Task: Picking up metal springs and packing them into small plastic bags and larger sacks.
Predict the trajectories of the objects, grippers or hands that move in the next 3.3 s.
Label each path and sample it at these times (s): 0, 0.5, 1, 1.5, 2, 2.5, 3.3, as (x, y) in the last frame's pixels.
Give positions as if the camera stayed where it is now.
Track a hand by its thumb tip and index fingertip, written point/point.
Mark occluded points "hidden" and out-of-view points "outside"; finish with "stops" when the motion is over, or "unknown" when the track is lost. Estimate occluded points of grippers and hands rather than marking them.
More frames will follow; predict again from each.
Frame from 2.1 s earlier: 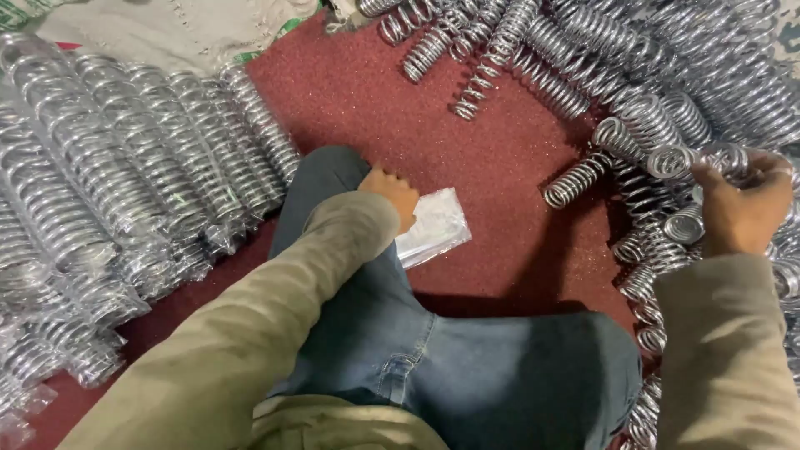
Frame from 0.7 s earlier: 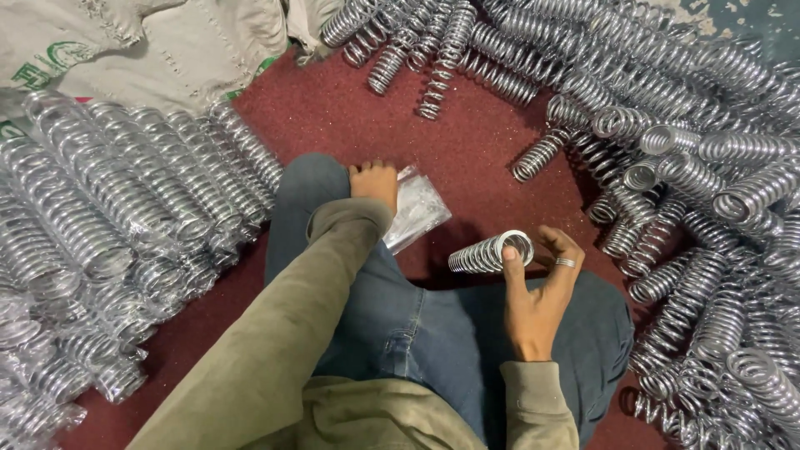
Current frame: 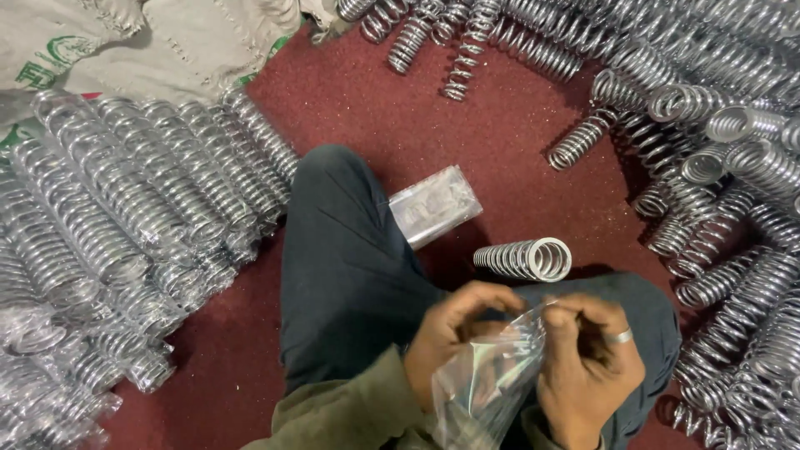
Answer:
chrome coil spring: (522, 260) (522, 260) (522, 260) (522, 260) (512, 271) (533, 254) (505, 291)
small clear plastic bag: (488, 375) (478, 348) (556, 269) (515, 248) (508, 264) (518, 245) (505, 287)
left hand: (518, 340)/(518, 309) (501, 274)/(493, 301) (512, 226)/(515, 239) (478, 236)/(470, 241) (491, 280)/(494, 238) (517, 298)/(522, 237) (521, 363)/(486, 267)
right hand: (556, 304)/(558, 306) (539, 326)/(531, 327) (562, 261)/(568, 243) (490, 253)/(498, 233) (489, 287)/(501, 252) (556, 246)/(541, 235) (535, 327)/(508, 276)

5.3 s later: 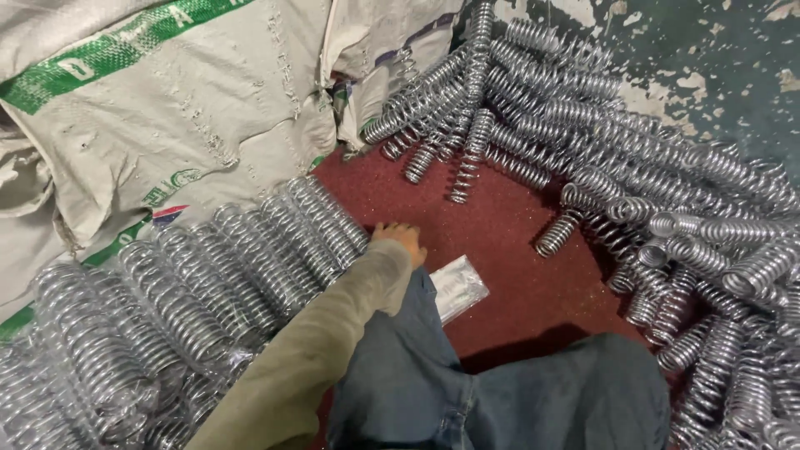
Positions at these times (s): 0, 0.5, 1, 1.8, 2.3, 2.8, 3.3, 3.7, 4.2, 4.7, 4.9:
chrome coil spring: (471, 156) (471, 156) (498, 230) (514, 304) (519, 304) (519, 304) (519, 304) (519, 304) (519, 304) (518, 308) (520, 302)
small clear plastic bag: (455, 288) (455, 288) (453, 285) (450, 282) (530, 348) (520, 354) (490, 358) (528, 334) (507, 316) (511, 307) (519, 296)
left hand: (423, 247)/(416, 233) (458, 218)/(477, 183) (516, 273)/(520, 253) (426, 267)/(426, 257) (502, 305)/(516, 302) (499, 339)/(513, 340) (500, 313)/(502, 331) (523, 277)/(526, 286) (478, 296)/(475, 304) (496, 333)/(493, 302) (502, 331)/(495, 303)

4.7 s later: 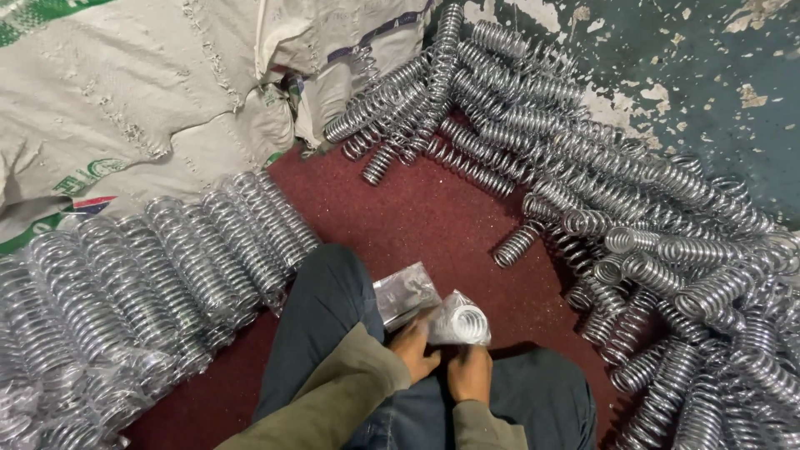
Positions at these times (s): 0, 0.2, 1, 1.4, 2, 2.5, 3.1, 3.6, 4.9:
chrome coil spring: (460, 325) (463, 318) (427, 388) (390, 323) (226, 243) (220, 248) hidden hidden hidden
chrome coil spring: (470, 169) (470, 169) (470, 169) (470, 169) (470, 169) (439, 288) (451, 339) stops
small clear plastic bag: (459, 323) (468, 311) (431, 387) (393, 321) (227, 243) (220, 248) hidden hidden hidden
small clear plastic bag: (405, 295) (405, 295) (405, 295) (405, 295) (405, 295) (405, 295) (402, 291) (459, 403) (430, 360)
left hand: (442, 349)/(442, 317) (447, 347)/(444, 317) (482, 420)/(478, 407) (390, 336)/(413, 317) (264, 265)/(286, 245) (380, 275)/(370, 273) (381, 268)/(386, 265) (427, 346)/(445, 365) (414, 321)/(420, 327)
right hand: (461, 358)/(463, 341) (444, 360)/(452, 339) (471, 400)/(486, 365) (443, 403)/(455, 374) (427, 320)/(434, 300) (434, 299)/(446, 302) (428, 350)/(445, 329) (507, 371)/(491, 374) (454, 333)/(455, 322)

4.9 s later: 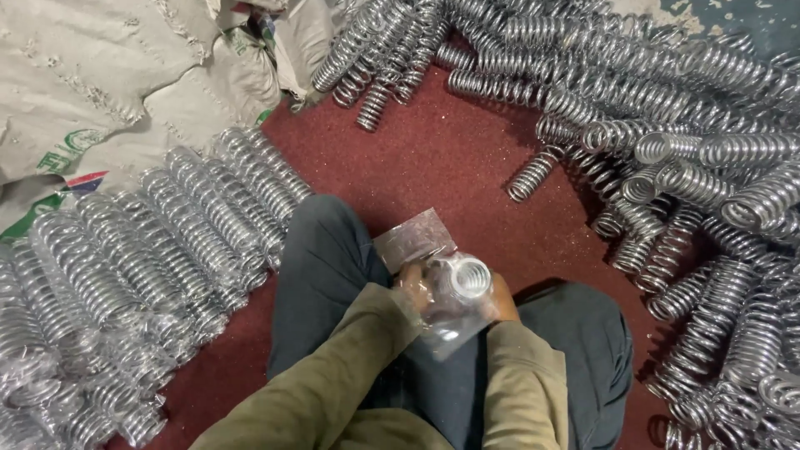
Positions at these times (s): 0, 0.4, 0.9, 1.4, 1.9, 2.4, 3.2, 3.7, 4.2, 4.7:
chrome coil spring: (460, 278) (465, 279) (449, 231) (390, 324) (398, 339) (145, 250) hidden hidden hidden hidden
chrome coil spring: (534, 174) (534, 174) (534, 174) (534, 174) (534, 174) (534, 174) (537, 172) (530, 194) (495, 260) (494, 274)
small clear plastic bag: (450, 304) (470, 283) (448, 219) (396, 323) (401, 338) (133, 250) hidden hidden hidden hidden
left hand: (431, 266)/(438, 272) (434, 298)/(442, 268) (463, 275)/(438, 246) (471, 314)/(483, 291) (459, 344)/(466, 321) (192, 322)/(207, 255) (388, 223)/(374, 222) (384, 220)/(373, 222) (385, 221)/(375, 230) (414, 252)/(398, 224)
right hand: (476, 276)/(477, 264) (482, 294)/(475, 290) (437, 305)/(469, 271) (452, 313)/(452, 311) (454, 330)/(461, 294) (461, 372)/(466, 353) (510, 190)/(524, 178) (506, 226)/(521, 213) (488, 301)/(510, 278) (454, 292)/(466, 261)

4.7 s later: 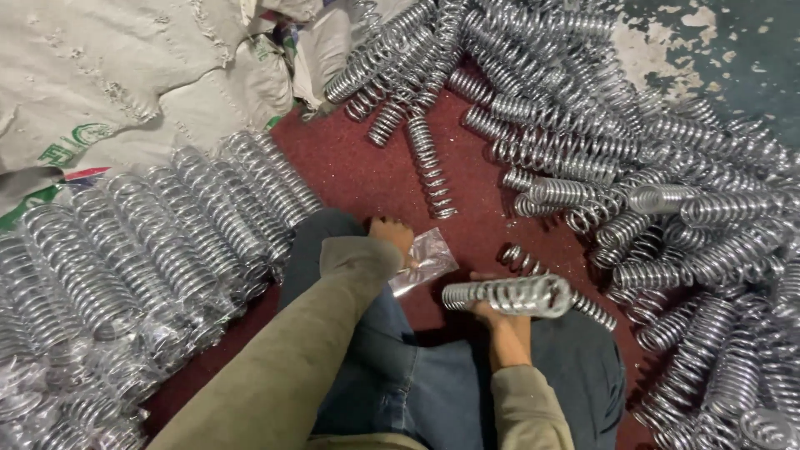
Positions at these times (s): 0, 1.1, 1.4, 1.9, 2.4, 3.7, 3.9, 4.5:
chrome coil spring: (506, 296) (484, 297) (484, 297) (484, 297) (484, 297) (486, 296) (482, 295) (472, 280)
small clear plastic bag: (422, 261) (443, 418) (460, 415) (451, 362) (491, 312) (504, 284) (498, 286) (474, 274)
left hand: (419, 266)/(403, 237) (480, 369)/(489, 364) (470, 368)/(473, 419) (461, 295)/(465, 313) (457, 274)/(456, 286) (465, 315)/(466, 283) (466, 314)/(467, 273) (478, 327)/(466, 279)
right hand: (464, 311)/(476, 281) (512, 364)/(512, 370) (518, 374)/(515, 392) (502, 329)/(500, 342) (488, 294)/(487, 291) (585, 313)/(582, 306) (512, 323)/(529, 291) (480, 323)/(485, 290)

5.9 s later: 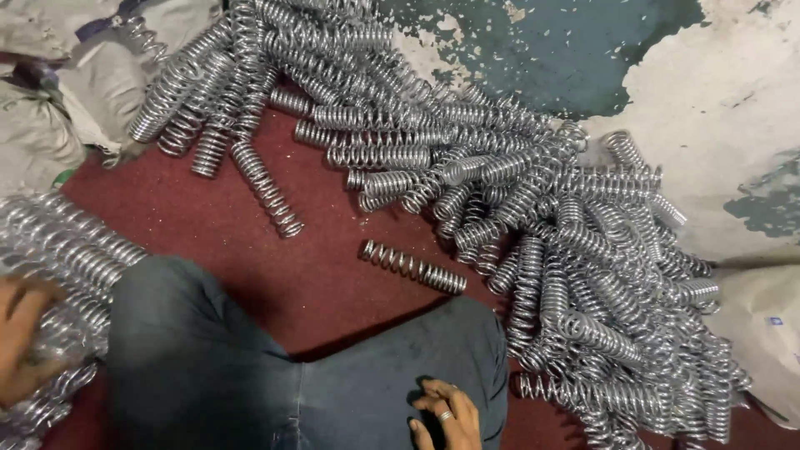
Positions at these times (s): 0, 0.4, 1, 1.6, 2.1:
left hand: (85, 351)/(70, 293) outside outside unknown
right hand: (411, 421)/(413, 408) (347, 352)/(331, 321) (337, 347)/(320, 291) (390, 369)/(395, 334) outside

